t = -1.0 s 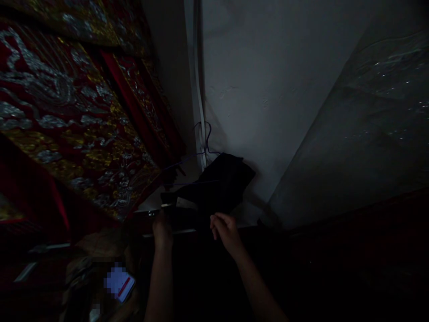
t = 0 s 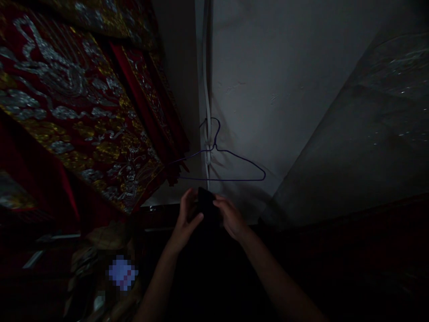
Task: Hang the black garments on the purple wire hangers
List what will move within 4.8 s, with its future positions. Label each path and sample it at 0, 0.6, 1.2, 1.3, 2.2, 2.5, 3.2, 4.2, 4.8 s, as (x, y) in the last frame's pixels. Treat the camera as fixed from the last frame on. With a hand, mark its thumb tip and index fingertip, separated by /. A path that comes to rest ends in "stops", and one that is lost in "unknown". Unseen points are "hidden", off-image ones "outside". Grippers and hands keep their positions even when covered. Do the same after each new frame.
black T-shirt: (208, 250) (201, 246) (211, 231) (213, 235) (226, 230) (218, 224) (209, 256) (211, 211) (215, 209)
purple wire hanger: (214, 160) (214, 160) (230, 156) (231, 158) (217, 161) (214, 160) (211, 186) (210, 152) (209, 156)
left hand: (204, 218)/(198, 197) (189, 232)/(190, 223) (175, 193)/(176, 189) (181, 186)/(185, 183) (179, 170)/(183, 167) (171, 171)/(172, 170) (207, 180)/(212, 178) (194, 206)/(200, 190) (203, 227)/(193, 213)
right hand: (214, 199)/(210, 199) (220, 174)/(214, 173) (240, 181)/(249, 190) (236, 184)/(244, 194) unknown

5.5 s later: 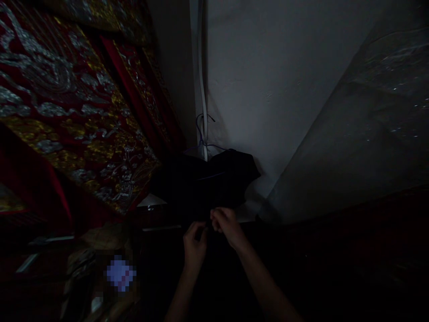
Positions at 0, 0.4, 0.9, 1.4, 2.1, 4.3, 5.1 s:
black T-shirt: (204, 206) (205, 216) (205, 212) (202, 228) (217, 247) (216, 213) (209, 239)
purple wire hanger: (205, 155) (205, 155) (205, 155) (205, 155) (205, 155) (205, 150) (193, 189)
left hand: (205, 228)/(208, 227) (201, 206)/(199, 193) (180, 162)/(181, 162) (177, 215)/(176, 216) (206, 228)/(212, 223) (171, 162)/(173, 168) (211, 178)/(216, 185)
right hand: (210, 208)/(210, 218) (208, 172)/(208, 181) (207, 186)/(209, 195) (207, 211)/(208, 223) (218, 204)/(210, 199) (256, 162)/(251, 164) (230, 185)/(226, 178)

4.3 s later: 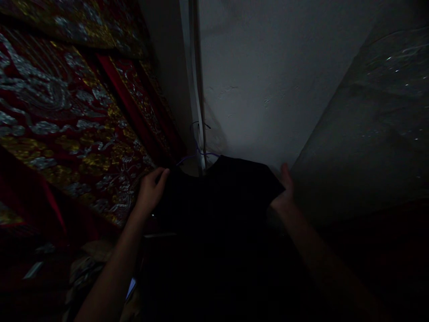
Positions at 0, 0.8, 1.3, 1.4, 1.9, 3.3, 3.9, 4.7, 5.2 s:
black T-shirt: (214, 224) (206, 252) (221, 220) (216, 207) (214, 221) (204, 211) (197, 227) (201, 231) (207, 277)
purple wire hanger: (200, 160) (182, 206) (227, 154) (221, 143) (206, 162) stops
left hand: (169, 171)/(171, 177) (207, 188)/(212, 195) (154, 203)/(172, 199) (153, 206)/(171, 202) (179, 221)/(173, 216) (203, 235)/(202, 237) (194, 194)/(195, 182) (167, 204)/(170, 206) (201, 212)/(206, 218)
right hand: (255, 169)/(251, 171) (229, 194)/(226, 186) (292, 163)/(285, 163) (286, 159)/(279, 159) (267, 191)/(273, 186) (202, 217)/(202, 225) (202, 185)/(201, 194) (202, 220)/(204, 231) (202, 231)/(200, 218)

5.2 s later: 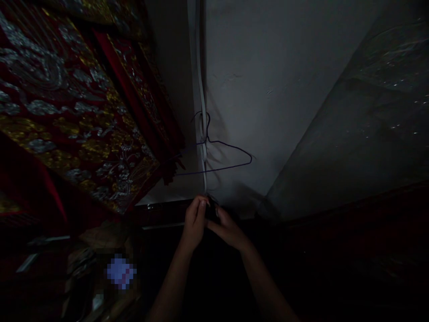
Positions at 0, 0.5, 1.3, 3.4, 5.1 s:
black T-shirt: (209, 259) (202, 237) (210, 234) (244, 227) (207, 209)
purple wire hanger: (208, 153) (208, 153) (214, 153) (219, 159) (205, 149)
left hand: (204, 201)/(208, 206) (193, 217)/(194, 218) (179, 167)/(185, 163) (197, 159)/(198, 155) unknown
right hand: (204, 219)/(201, 206) (211, 177)/(205, 170) (239, 181)/(242, 162) (303, 212)/(279, 193) (269, 151)/(263, 159)

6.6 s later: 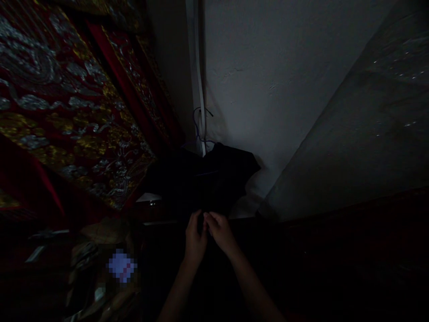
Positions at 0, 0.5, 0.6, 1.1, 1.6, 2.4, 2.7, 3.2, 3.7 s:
black T-shirt: (203, 201) (203, 205) (204, 206) (202, 211) (201, 214) (202, 230) (208, 256) (206, 235) (201, 240)
left hand: (206, 225)/(203, 213) (207, 213)/(208, 215) (207, 206)/(208, 205) (200, 173)/(201, 178) (205, 179)/(208, 180) (172, 211)/(172, 213) (199, 208)/(200, 210) (190, 216)/(189, 223) (171, 226)/(171, 226)
right hand: (204, 212)/(205, 226) (201, 155)/(201, 167) (198, 159)/(197, 172) (205, 175)/(204, 189) (210, 170)/(208, 184) (210, 207)/(216, 220) (209, 211)/(202, 213) (219, 175)/(210, 171) (216, 174)/(219, 181)

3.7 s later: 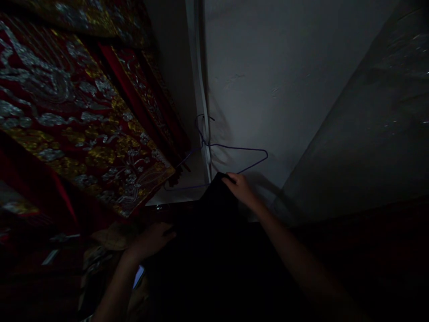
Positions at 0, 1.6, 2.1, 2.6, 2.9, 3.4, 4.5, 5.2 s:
black T-shirt: (208, 246) (222, 224) (218, 219) (208, 248) (220, 259) (227, 215) (203, 216) (210, 207)
purple wire hanger: (209, 158) (207, 156) (205, 155) (180, 183) (205, 219) (231, 154) (216, 158) (214, 158)
left hand: (177, 231)/(177, 232) (178, 166)/(182, 160) (178, 159)/(178, 161) (188, 173)/(189, 178) (229, 210)/(237, 212) (168, 195)/(179, 203) (189, 236)/(184, 222) (211, 235)/(210, 229)

